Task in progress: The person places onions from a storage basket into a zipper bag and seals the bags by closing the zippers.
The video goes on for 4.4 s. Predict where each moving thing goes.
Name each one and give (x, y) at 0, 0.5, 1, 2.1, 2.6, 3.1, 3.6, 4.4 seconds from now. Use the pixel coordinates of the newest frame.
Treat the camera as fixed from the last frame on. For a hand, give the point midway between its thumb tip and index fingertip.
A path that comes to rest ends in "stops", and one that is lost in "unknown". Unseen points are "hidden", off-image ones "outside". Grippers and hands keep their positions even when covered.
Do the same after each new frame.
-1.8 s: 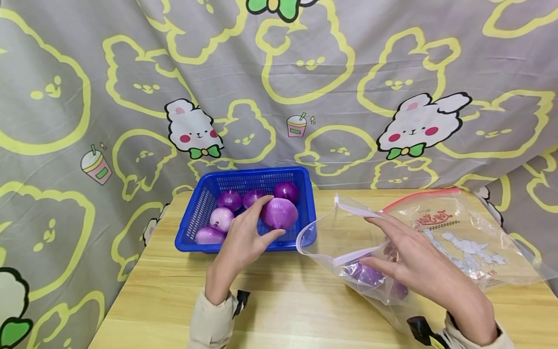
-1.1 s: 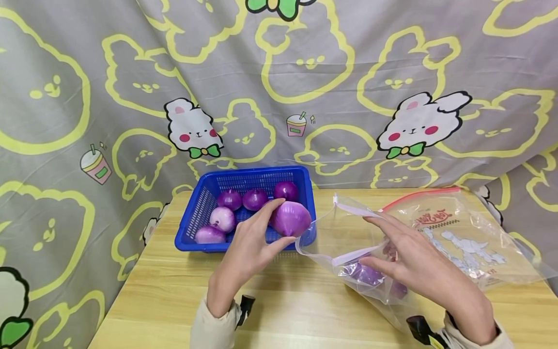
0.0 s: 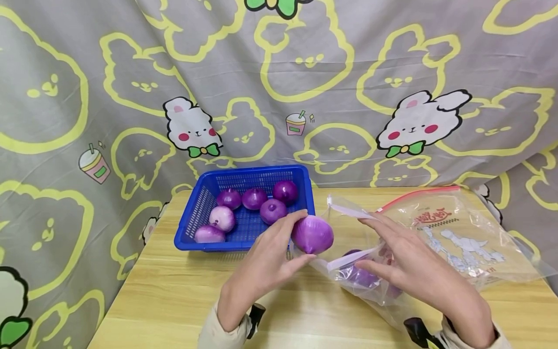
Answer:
purple onion: (313, 235) (316, 241) (359, 245) stops
left hand: (313, 236) (318, 242) (318, 252) (311, 254) (312, 249) (296, 237) (273, 220) (221, 215)
right hand: (358, 242) (357, 243) (364, 239) (372, 230) (374, 229) (373, 228) stops

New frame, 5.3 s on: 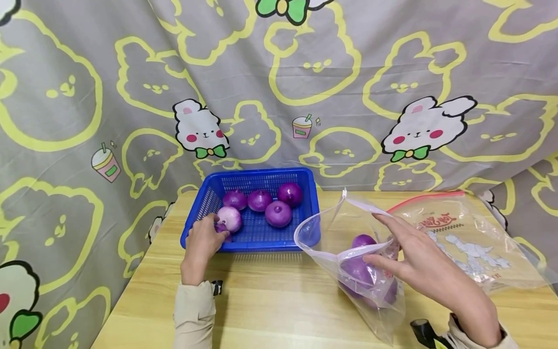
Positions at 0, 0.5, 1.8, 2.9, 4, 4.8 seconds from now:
purple onion: (215, 230) (219, 230) (220, 219) (238, 206) (308, 230) (316, 241)
left hand: (221, 227) (221, 226) (221, 214) (243, 203) (313, 235) (323, 243)

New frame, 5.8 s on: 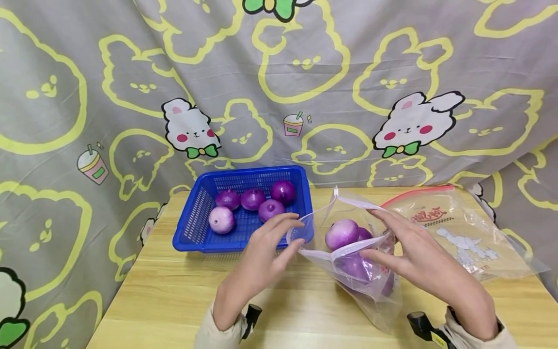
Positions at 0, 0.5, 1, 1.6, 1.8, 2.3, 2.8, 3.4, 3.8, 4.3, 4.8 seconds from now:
pale purple-white onion: (221, 220) (221, 220) (221, 220) (221, 220) (221, 220) (218, 214) (223, 215) (230, 213) (232, 208) (238, 208) (247, 207)
left hand: (303, 234) (281, 219) (259, 210) (240, 206) (235, 207) (223, 210) (221, 213) (226, 212) (227, 207) (234, 207) (247, 207)

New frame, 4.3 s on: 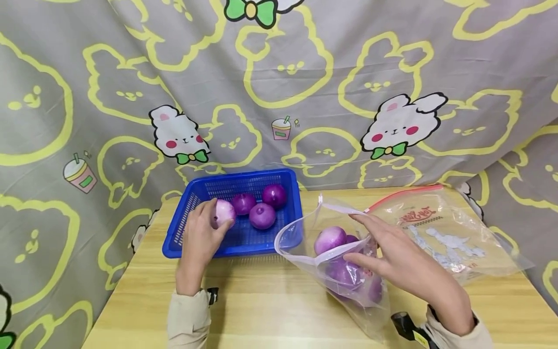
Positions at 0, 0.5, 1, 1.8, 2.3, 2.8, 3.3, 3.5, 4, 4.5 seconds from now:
pale purple-white onion: (222, 213) (232, 212) (236, 208) (256, 216) (288, 232) (303, 245) (311, 255) stops
left hand: (223, 211) (235, 211) (237, 208) (260, 216) (293, 233) (305, 240) (300, 263) (297, 263) (303, 256) (271, 219)

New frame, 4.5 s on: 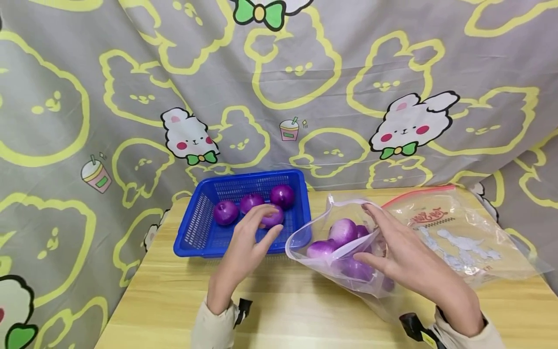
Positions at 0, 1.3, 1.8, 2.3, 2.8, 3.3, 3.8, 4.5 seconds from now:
clear zipper bag with pale lilac zipper: (344, 254) (346, 256) (345, 257) (342, 258) (343, 258) (342, 258) (342, 259) (345, 278)
purple onion: (272, 216) (275, 221) (276, 224) (274, 219) (278, 215) (284, 213) (295, 217) (334, 245)
left hand: (279, 219) (275, 220) (276, 223) (275, 217) (280, 214) (285, 214) (297, 220) (337, 248)
right hand: (356, 229) (358, 230) (358, 232) (356, 232) (356, 232) (356, 231) (355, 231) (340, 246)

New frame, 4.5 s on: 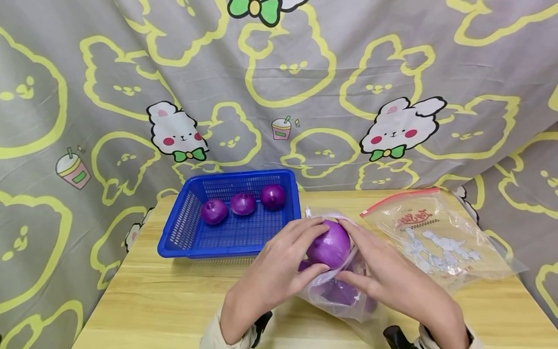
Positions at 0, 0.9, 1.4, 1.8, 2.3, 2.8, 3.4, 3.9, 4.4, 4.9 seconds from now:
clear zipper bag with pale lilac zipper: (338, 279) (316, 278) (333, 291) (326, 268) (332, 263) (324, 259) (329, 261) (324, 265) (324, 266) (312, 274)
purple onion: hidden (302, 255) (309, 287) (304, 276) (305, 269) (303, 276) hidden hidden hidden hidden
pale purple-white onion: hidden (293, 287) (322, 325) (340, 288) (350, 272) (333, 261) (282, 289) stops
purple onion: (329, 245) (330, 267) (341, 286) (336, 259) (340, 250) hidden hidden hidden hidden (313, 272)
left hand: (331, 248) (284, 224) (305, 249) (287, 226) (274, 219) (268, 232) (271, 249) (270, 260) (270, 260) (265, 256)
right hand: (334, 247) (343, 254) (358, 262) (364, 288) (403, 262) (384, 232) (262, 243) (266, 255) (280, 250) (296, 245)

